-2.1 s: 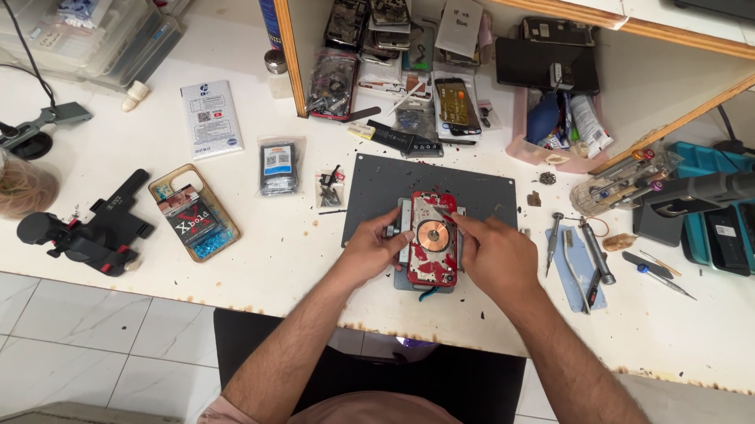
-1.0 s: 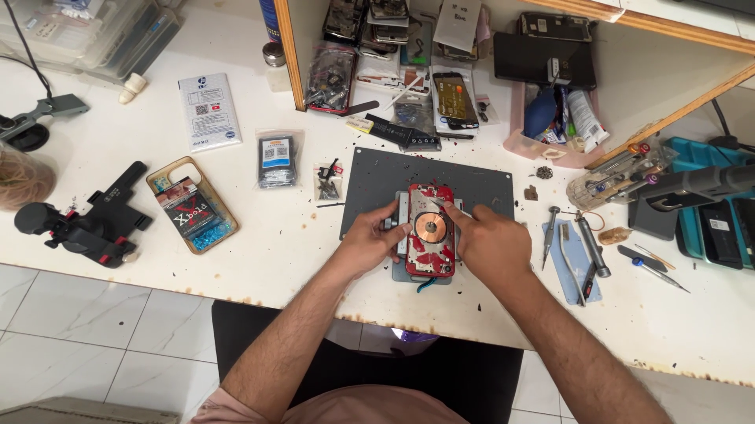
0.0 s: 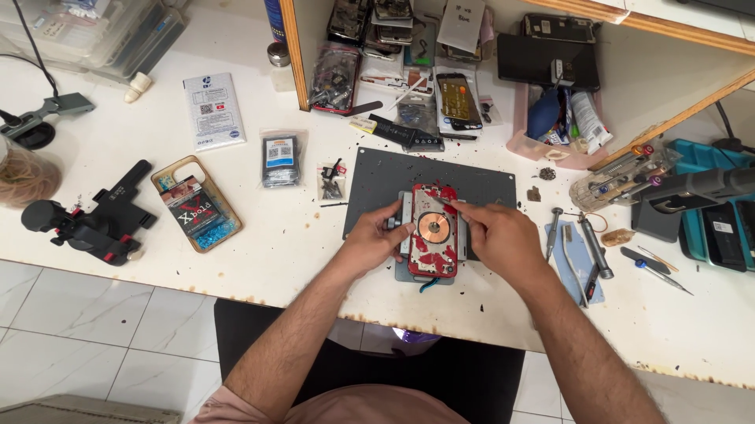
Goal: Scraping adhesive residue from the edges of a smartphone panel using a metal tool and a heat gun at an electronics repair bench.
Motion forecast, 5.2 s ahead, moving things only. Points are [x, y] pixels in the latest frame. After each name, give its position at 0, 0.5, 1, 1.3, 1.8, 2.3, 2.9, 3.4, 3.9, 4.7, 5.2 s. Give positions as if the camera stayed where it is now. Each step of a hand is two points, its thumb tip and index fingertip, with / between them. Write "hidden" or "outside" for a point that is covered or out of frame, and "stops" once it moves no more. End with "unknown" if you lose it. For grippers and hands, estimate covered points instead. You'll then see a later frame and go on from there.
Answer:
right hand: [475, 219]/[456, 202] [475, 216]/[456, 204] [471, 214]/[450, 202] [473, 210]/[448, 201] [475, 219]/[455, 205] [472, 227]/[451, 209] [472, 224]/[451, 208] [471, 225]/[450, 207] [472, 223]/[455, 208] [464, 229]/[449, 209] [464, 229]/[448, 209]

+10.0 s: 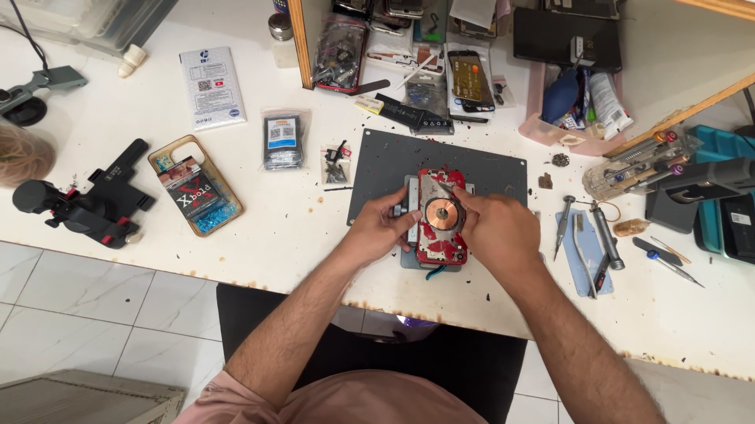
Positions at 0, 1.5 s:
right hand: [474, 209]/[458, 194] [487, 205]/[475, 187]

